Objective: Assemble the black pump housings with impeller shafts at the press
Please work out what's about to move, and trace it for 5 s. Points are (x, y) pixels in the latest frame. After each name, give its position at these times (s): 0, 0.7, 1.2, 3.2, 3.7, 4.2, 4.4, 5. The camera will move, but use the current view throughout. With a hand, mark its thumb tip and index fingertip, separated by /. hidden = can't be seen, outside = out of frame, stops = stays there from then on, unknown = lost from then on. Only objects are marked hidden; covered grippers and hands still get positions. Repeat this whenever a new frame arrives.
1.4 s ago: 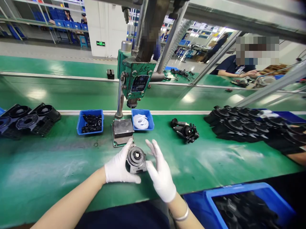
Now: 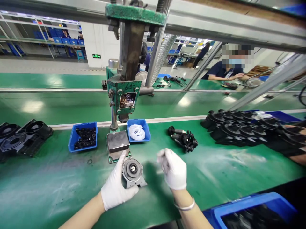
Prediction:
white sealing ring: (160, 160) (147, 142) (135, 170) hidden hidden hidden hidden hidden
black pump housing cover with spout: hidden hidden hidden hidden hidden hidden (173, 180) (147, 175)
left hand: (133, 188)/(125, 152) (129, 178)/(123, 155) (127, 171)/(127, 171) unknown
right hand: (166, 151)/(154, 151) (147, 148)/(147, 150) (138, 178)/(138, 166) outside/(278, 226) outside unknown

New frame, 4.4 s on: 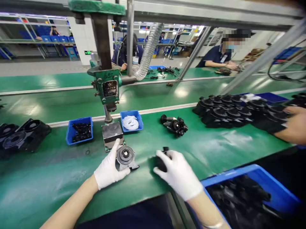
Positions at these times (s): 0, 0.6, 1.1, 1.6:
round grey-black pump base: (125, 156) (122, 159) (116, 163) (114, 164)
black pump housing cover with spout: (163, 160) (141, 159) (121, 155) (119, 155)
left hand: (126, 169)/(117, 140) (122, 176)/(112, 142) (122, 182)/(115, 144) (121, 178)/(119, 147)
right hand: (160, 167)/(160, 154) (139, 162)/(137, 151) (119, 155)/(117, 145) (118, 156)/(116, 145)

